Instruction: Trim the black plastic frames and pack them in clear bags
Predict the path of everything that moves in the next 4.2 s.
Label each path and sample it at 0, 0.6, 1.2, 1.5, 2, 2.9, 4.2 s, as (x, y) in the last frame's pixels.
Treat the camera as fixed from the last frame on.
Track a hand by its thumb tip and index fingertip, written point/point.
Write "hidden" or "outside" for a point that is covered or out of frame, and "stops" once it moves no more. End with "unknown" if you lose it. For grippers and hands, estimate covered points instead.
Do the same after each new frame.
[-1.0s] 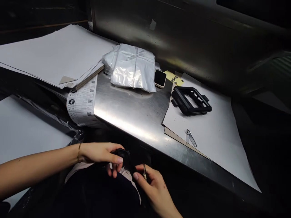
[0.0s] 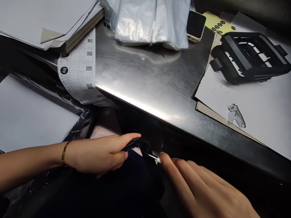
black plastic frame: (134, 163) (136, 166) (136, 164) (135, 164) (135, 162) (134, 165) (128, 166)
cream-handled trimming knife: (160, 160) (156, 158) (157, 162) (156, 159) (174, 169) (170, 172) (218, 106)
left hand: (128, 155)/(139, 134) (129, 154)/(138, 136) (131, 153)/(141, 136) (131, 151)/(138, 135) (132, 153)/(140, 137) (128, 156)/(139, 137) (128, 148)/(137, 133)
right hand: (177, 180)/(162, 157) (175, 177)/(159, 155) (177, 180)/(157, 156) (181, 180)/(157, 155) (172, 181)/(157, 150) (165, 178)/(154, 152) (146, 149)/(143, 146)

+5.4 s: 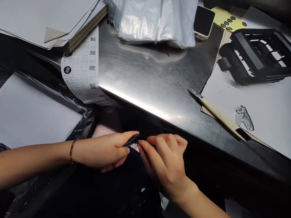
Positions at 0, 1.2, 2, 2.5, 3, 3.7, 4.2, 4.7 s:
black plastic frame: (127, 167) (126, 163) hidden hidden (90, 130) (106, 162) (109, 173) (102, 173)
clear plastic bag: hidden hidden hidden outside (171, 54) (152, 121) (145, 119) (160, 146)
left hand: (130, 148)/(138, 131) (124, 142)/(134, 131) unknown
right hand: (142, 143)/(140, 143) (163, 161)/(155, 156) (122, 148)/(124, 139) (154, 18)/(156, 11) (156, 70)/(152, 80) (141, 145)/(135, 151) (138, 137)/(136, 139) (120, 169)/(123, 169)

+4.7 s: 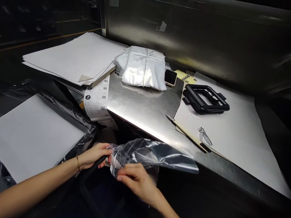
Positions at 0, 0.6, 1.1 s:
black plastic frame: (100, 185) (103, 183) (108, 176)
clear plastic bag: (150, 157) (134, 160) (128, 158)
left hand: (114, 149)/(115, 150) (108, 150)/(110, 155) (105, 157)/(107, 161)
right hand: (119, 174)/(120, 178) (116, 184)/(114, 178) (106, 207)/(111, 175)

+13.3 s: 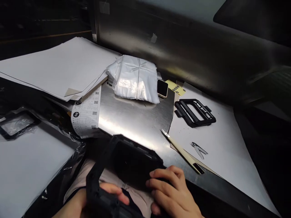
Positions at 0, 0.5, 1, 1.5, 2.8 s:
black plastic frame: (125, 179) (94, 154) (71, 156) (96, 201) outside
clear plastic bag: hidden (132, 80) (145, 94) (137, 164) (125, 199)
right hand: (150, 196)/(151, 198) (140, 96)/(139, 93) (151, 91)/(149, 92) (112, 192)/(113, 197) outside

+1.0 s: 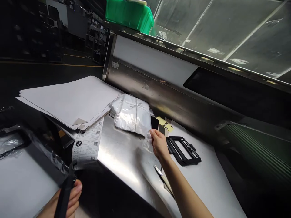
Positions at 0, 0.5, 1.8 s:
black plastic frame: (67, 191) outside outside
clear plastic bag: (142, 130) (133, 206) outside
left hand: (82, 181)/(79, 191) outside outside
right hand: (146, 129)/(144, 129) outside outside

